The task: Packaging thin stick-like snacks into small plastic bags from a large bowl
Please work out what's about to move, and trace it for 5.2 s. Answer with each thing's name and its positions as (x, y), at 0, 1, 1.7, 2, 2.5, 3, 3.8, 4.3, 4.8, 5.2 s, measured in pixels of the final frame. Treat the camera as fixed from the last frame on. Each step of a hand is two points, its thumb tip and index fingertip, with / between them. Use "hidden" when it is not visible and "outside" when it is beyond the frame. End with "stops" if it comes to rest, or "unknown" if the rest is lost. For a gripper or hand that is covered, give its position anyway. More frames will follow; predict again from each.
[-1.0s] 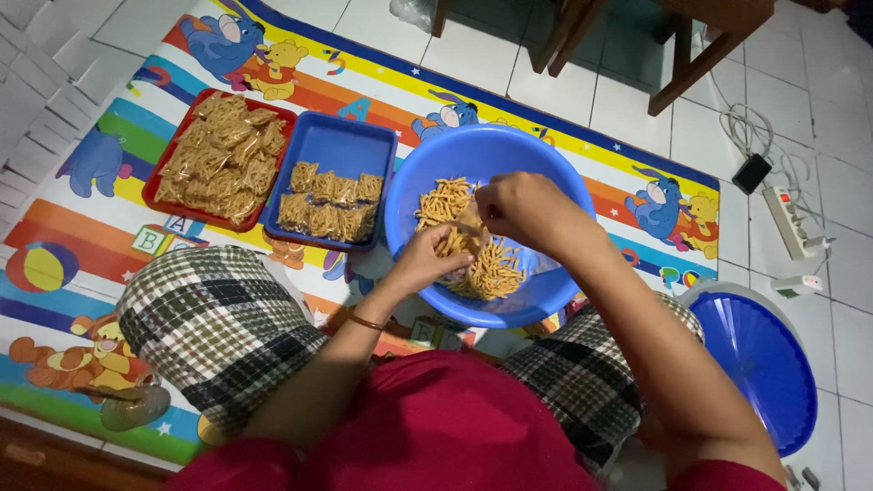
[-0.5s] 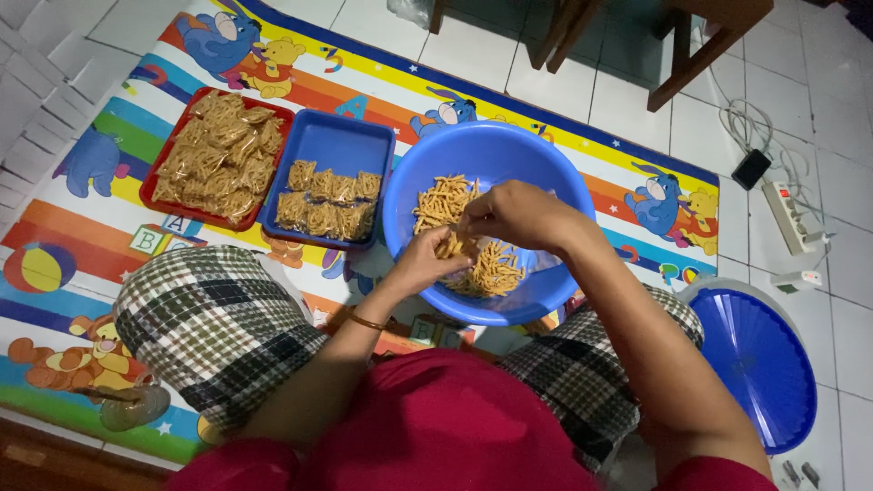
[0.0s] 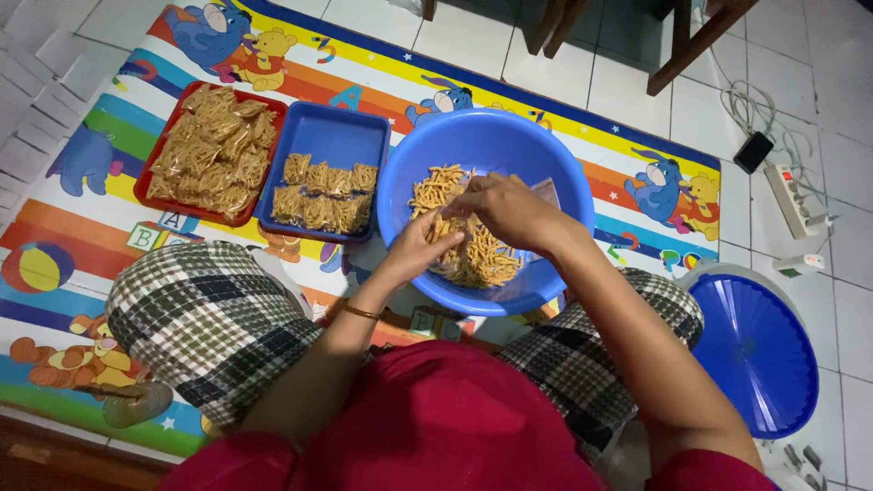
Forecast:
small clear plastic bag of snack sticks: (445, 228) (418, 195) (433, 204) (454, 221) (456, 227) (455, 227) (449, 220) (453, 229) (452, 225) (461, 270)
thin golden snack stick: hidden hidden (478, 238) (494, 168) hidden hidden hidden hidden hidden hidden
left hand: (459, 242)/(458, 215) (433, 206)/(430, 186) (448, 223)/(439, 199) (459, 247)/(458, 214) (466, 254)/(465, 221) (469, 239)/(467, 231) (457, 221)/(460, 218) (468, 246)/(461, 221) (461, 229)/(459, 214) (474, 250)/(477, 236)
right hand: (472, 208)/(456, 219) (493, 255)/(493, 249) (484, 246)/(490, 237) (500, 186)/(501, 176) (485, 209)/(485, 207) (479, 226)/(481, 225) (477, 218)/(477, 215) (478, 228)/(479, 215) (474, 227)/(477, 220) (479, 245)/(476, 232)

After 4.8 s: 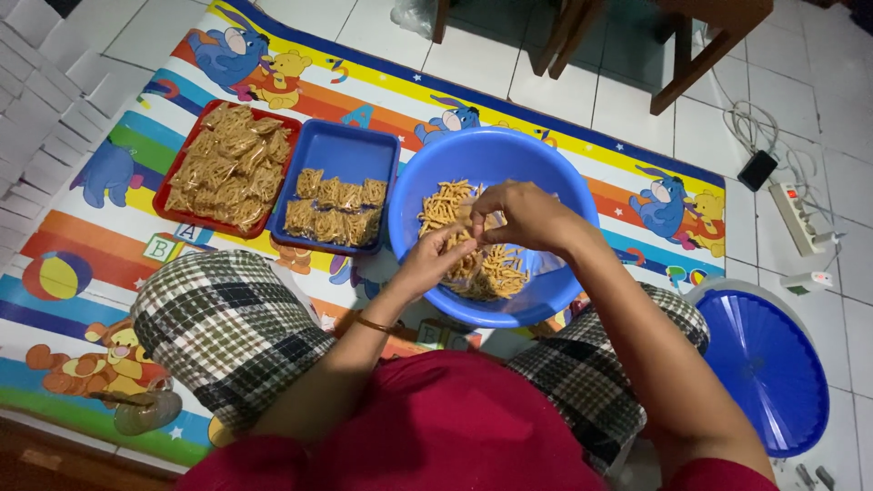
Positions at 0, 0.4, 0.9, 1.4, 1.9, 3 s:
small clear plastic bag of snack sticks: (461, 241) (470, 285) (481, 355) (480, 361) (480, 363) (497, 364)
left hand: (470, 246)/(468, 231) (483, 266)/(486, 253) (497, 332)/(504, 330) (497, 332)/(502, 338) (494, 332)/(496, 338) (508, 345)/(516, 340)
right hand: (483, 244)/(486, 237) (488, 261)/(484, 249) (490, 332)/(493, 330) (502, 332)/(497, 338) (496, 352)/(500, 342) (526, 351)/(520, 345)

